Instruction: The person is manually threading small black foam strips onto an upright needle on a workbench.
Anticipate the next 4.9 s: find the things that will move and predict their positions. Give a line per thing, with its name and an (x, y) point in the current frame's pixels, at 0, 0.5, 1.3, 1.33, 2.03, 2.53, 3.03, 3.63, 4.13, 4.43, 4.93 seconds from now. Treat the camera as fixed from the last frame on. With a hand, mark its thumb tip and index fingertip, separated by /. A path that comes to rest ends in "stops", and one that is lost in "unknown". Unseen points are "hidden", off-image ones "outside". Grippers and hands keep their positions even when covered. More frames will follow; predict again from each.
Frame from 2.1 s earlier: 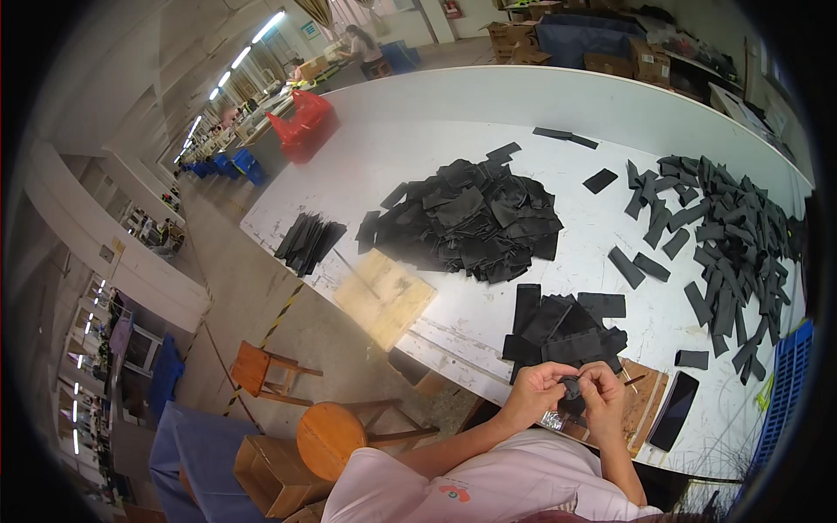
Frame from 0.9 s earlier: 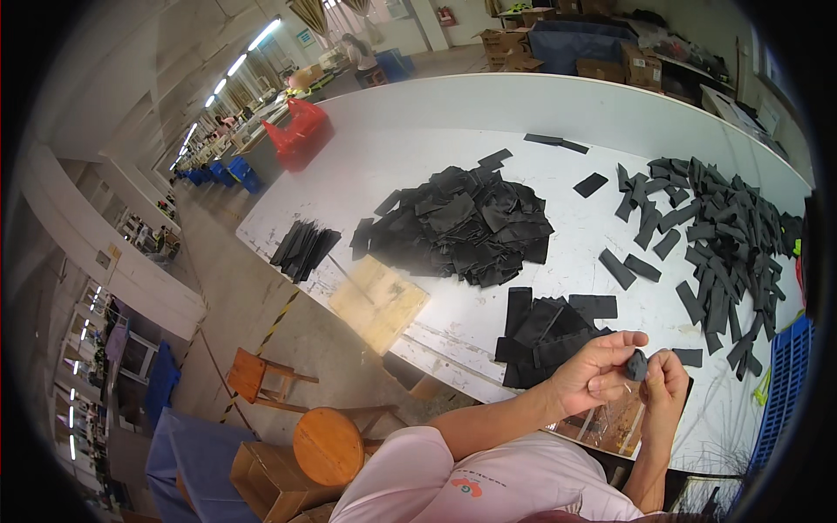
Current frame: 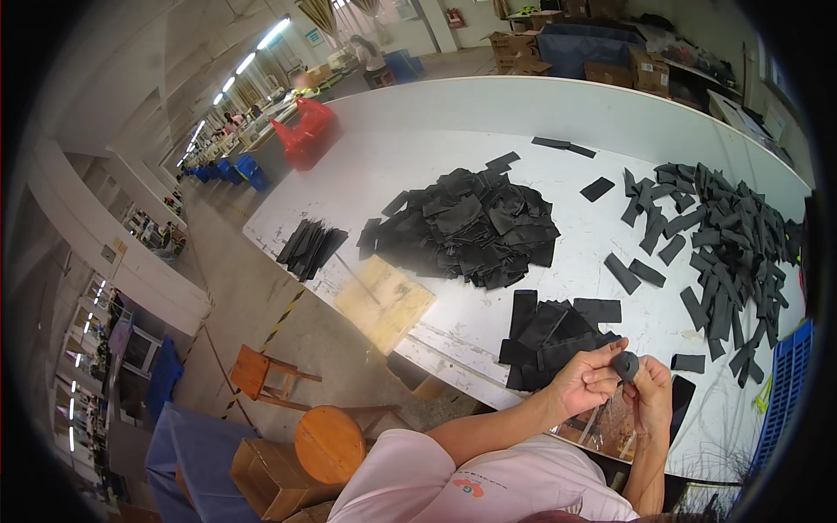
black foam strip: (625, 366) (617, 382) (625, 390) (625, 390) (619, 379) (630, 385) (628, 386) (627, 387) (629, 387) (626, 387) (614, 382)
left hand: (614, 352)/(623, 342) (607, 374)/(615, 365) (616, 379)/(623, 365) (617, 381)/(624, 370) (604, 383)/(608, 375) (631, 394)/(631, 385) (634, 392)/(637, 383) (634, 389)/(642, 377) (635, 387)/(638, 379) (629, 382)/(635, 376) (612, 367)/(618, 365)
right hand: (637, 362)/(633, 377) (621, 377)/(617, 381) (623, 380)/(620, 389) (623, 380)/(620, 388) (618, 397)/(626, 390) (613, 396)/(615, 403) (612, 395)/(611, 396) (615, 390)/(613, 393) (614, 389)/(612, 391) stops

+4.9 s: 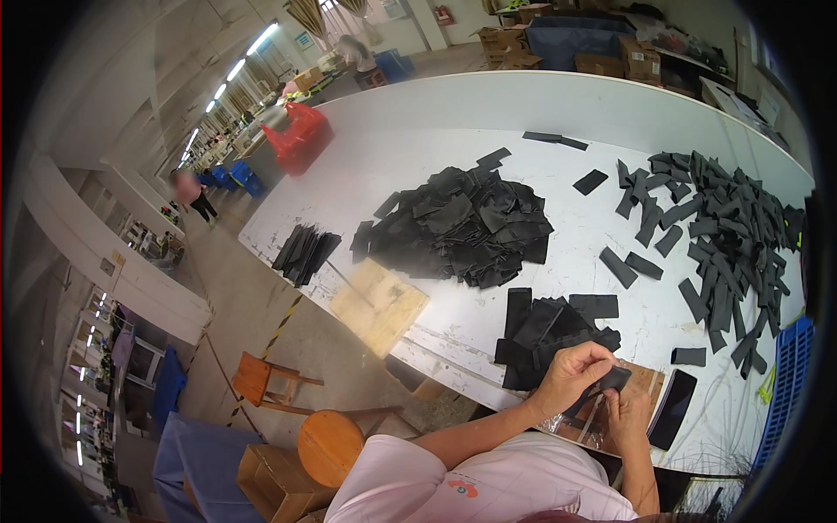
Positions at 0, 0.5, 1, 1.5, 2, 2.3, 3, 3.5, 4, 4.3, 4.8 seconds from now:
black foam strip: (594, 305) (594, 305) (594, 305) (600, 305) (583, 287) (582, 393) (602, 400) (614, 398) (615, 390) (610, 395) (626, 380)
left hand: (607, 365)/(613, 363) (617, 365)/(614, 363) (591, 358)/(588, 356) (585, 296)/(581, 280) (575, 310)/(568, 308) (574, 417)/(584, 392) (582, 377)/(592, 380) (596, 400)/(599, 392) (607, 395)/(608, 391) (604, 391)/(602, 384) (599, 392)/(602, 382)
right hand: (606, 391)/(613, 391) (607, 389)/(612, 391) (628, 390)/(637, 390) (643, 375)/(629, 385) (576, 409)/(580, 406) (575, 416)/(607, 388) (606, 411)/(608, 410) (608, 411)/(628, 392) (617, 402)/(621, 396) (616, 401)/(620, 396) (615, 397)/(611, 404)

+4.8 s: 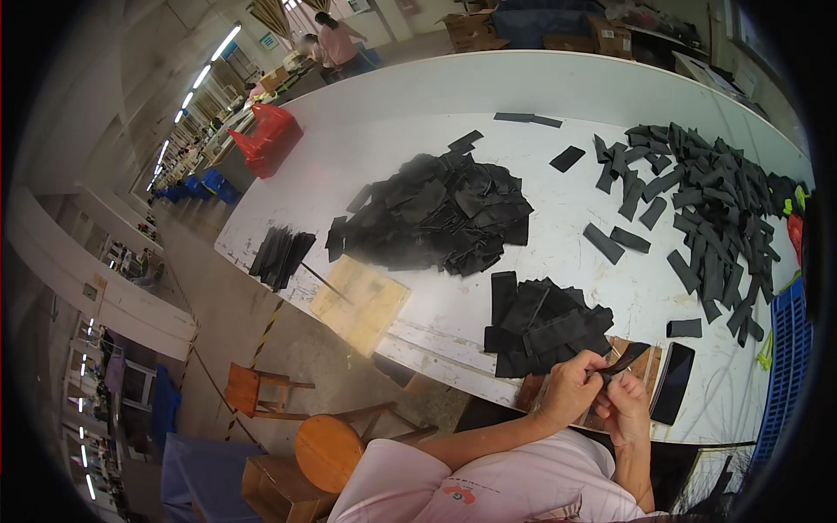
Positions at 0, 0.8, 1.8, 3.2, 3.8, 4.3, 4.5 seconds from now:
black foam strip: (624, 361) (613, 393) (629, 396) (624, 368) (612, 358) (609, 371) (615, 370)
left hand: (596, 375)/(598, 364) (608, 403)/(622, 378) (628, 371)/(650, 359) (618, 366)/(626, 356) (620, 374)/(626, 359) (617, 375)/(624, 362) (614, 369)/(623, 360)
right hand: (614, 379)/(610, 386) (632, 386)/(626, 390) (652, 374)/(649, 381) (630, 353)/(627, 361) (613, 377)/(619, 369) (599, 381)/(606, 375) (605, 381)/(614, 374)

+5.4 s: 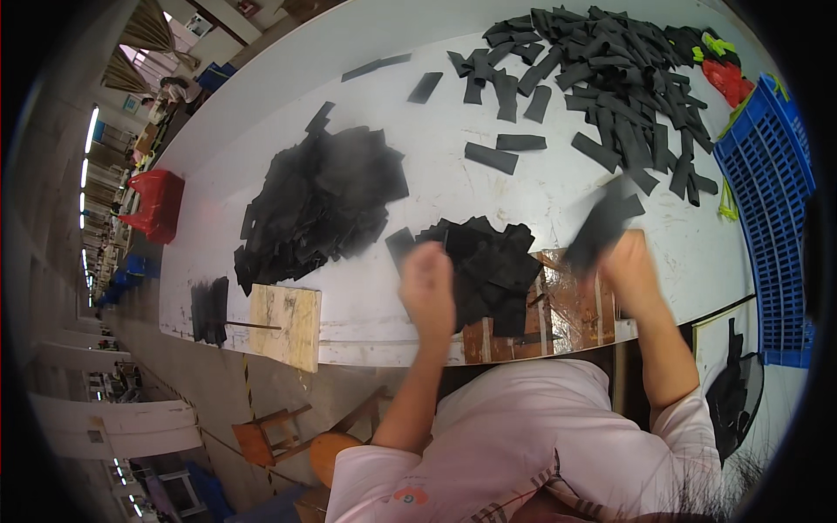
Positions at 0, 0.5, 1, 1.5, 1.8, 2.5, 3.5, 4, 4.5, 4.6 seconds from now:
black foam strip: (403, 252) (421, 268) (455, 285) (455, 285) (456, 286) (455, 314) (470, 303) (467, 300) (480, 321) (477, 340)
left hand: (442, 261)/(436, 253) (405, 254)/(401, 254) (410, 314)/(422, 297) (428, 325)/(433, 307) (429, 325)/(433, 309) (435, 315)/(430, 304) (457, 308)/(450, 295) (455, 302)/(450, 288) (461, 325)/(461, 294) (455, 348)/(467, 298)
right hand: (587, 245)/(580, 258) (483, 336)/(483, 318) (467, 272)/(453, 274) (465, 271)/(454, 273) (465, 272)/(455, 276) (467, 307)/(485, 305) (474, 306)/(472, 299) (470, 300)/(474, 304) (475, 301)/(481, 311) (474, 314)/(481, 317)

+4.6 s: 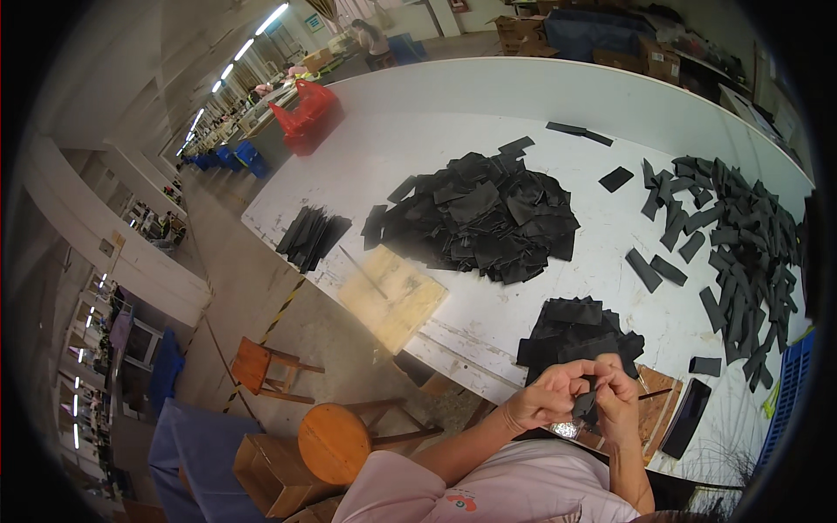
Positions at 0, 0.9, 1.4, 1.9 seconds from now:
black foam strip: (586, 404) (601, 413) (670, 387) (639, 385)
left hand: (577, 401)/(603, 367) (596, 400)/(601, 388) (663, 371)/(678, 362) (638, 371)/(641, 367)
right hand: (601, 382)/(599, 388) (617, 400)/(614, 411) (689, 377)/(682, 394) (651, 378)/(645, 390)

